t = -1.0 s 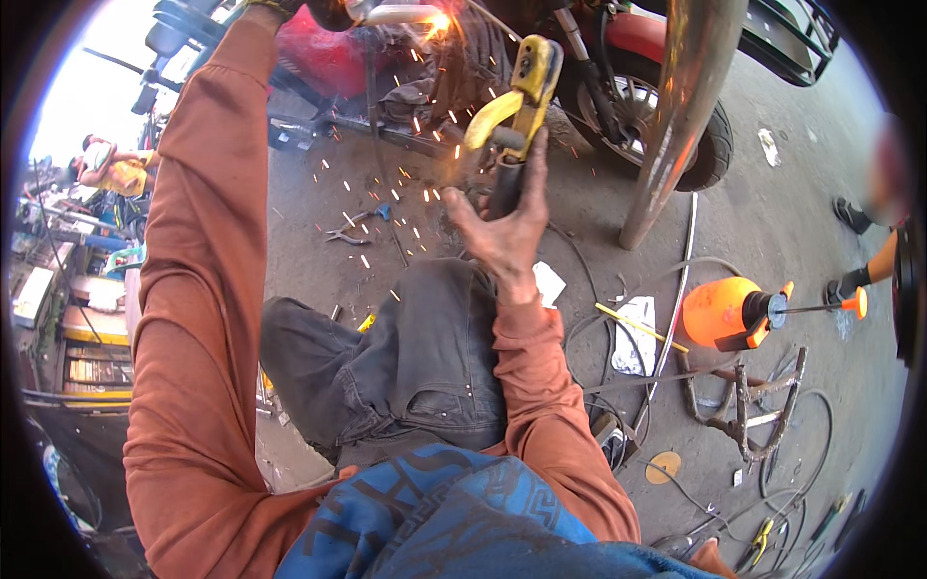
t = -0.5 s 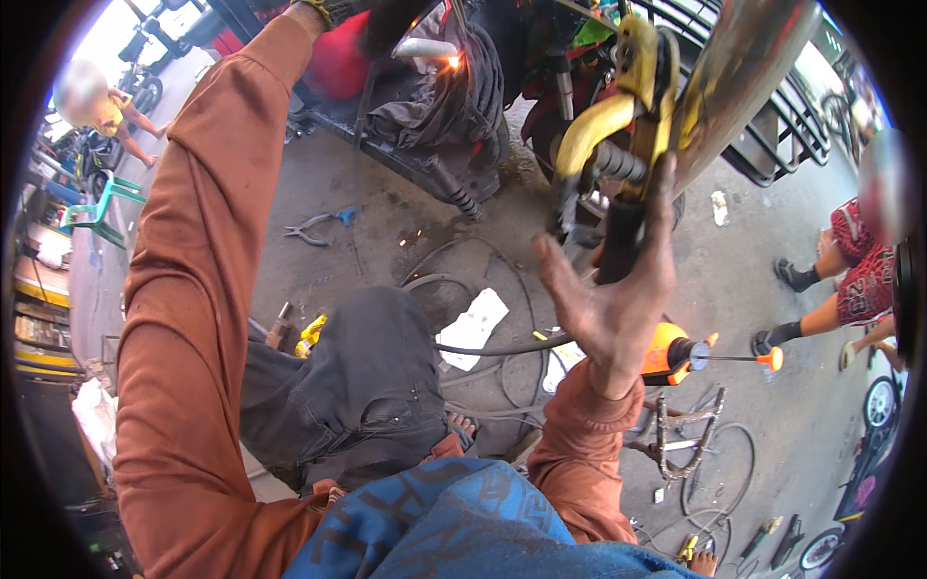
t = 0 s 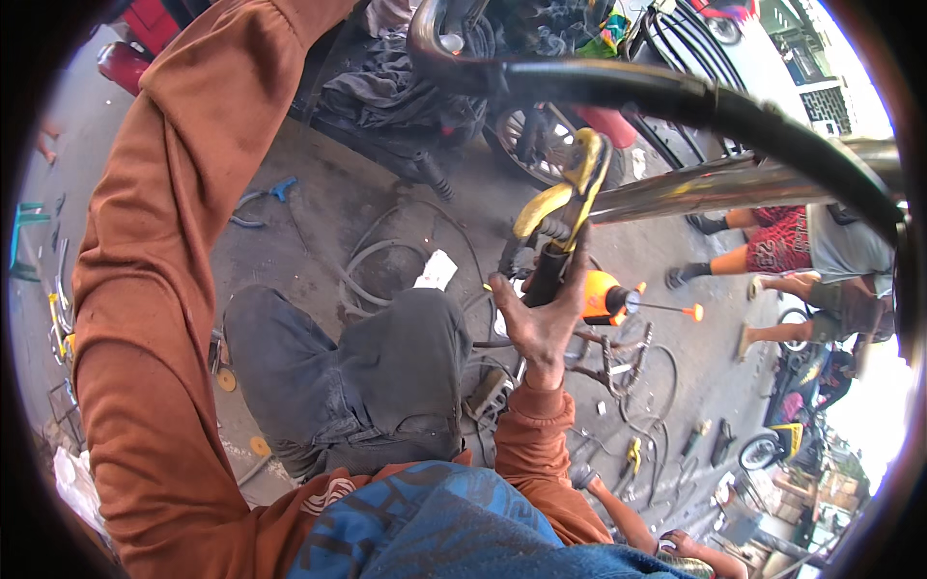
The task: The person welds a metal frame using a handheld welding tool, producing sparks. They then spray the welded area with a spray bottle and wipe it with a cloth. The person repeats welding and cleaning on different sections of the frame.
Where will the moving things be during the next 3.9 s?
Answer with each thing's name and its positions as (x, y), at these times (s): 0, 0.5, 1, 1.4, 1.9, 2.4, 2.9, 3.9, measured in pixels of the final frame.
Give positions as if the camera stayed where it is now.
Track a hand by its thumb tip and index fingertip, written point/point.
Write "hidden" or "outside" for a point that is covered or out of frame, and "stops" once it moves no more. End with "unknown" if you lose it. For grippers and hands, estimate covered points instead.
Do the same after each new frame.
yellow welding electrode holder: (562, 220) (566, 309) (537, 366) (457, 385) (437, 382) (389, 331) (317, 319) (280, 339)
orange pump spray bottle: (604, 298) (604, 298) (604, 298) (604, 298) (604, 298) (604, 298) (594, 291) (609, 331)
bundle of welding rods: hidden hidden hidden hidden (225, 443) (330, 513) (301, 509) (273, 519)
left hand: outside (417, 0)/outside (271, 91)/(274, 83) (255, 83)/(256, 76) (211, 285)/(223, 284) (340, 401)/(347, 405) (286, 392)/(297, 404) (254, 405)/(268, 421)
right hand: (494, 283)/(577, 229) (484, 370)/(594, 314) (432, 412)/(542, 369) (408, 402)/(446, 387) (402, 412)/(418, 390) (540, 350)/(545, 356) (580, 286)/(576, 286) (548, 383)/(532, 393)

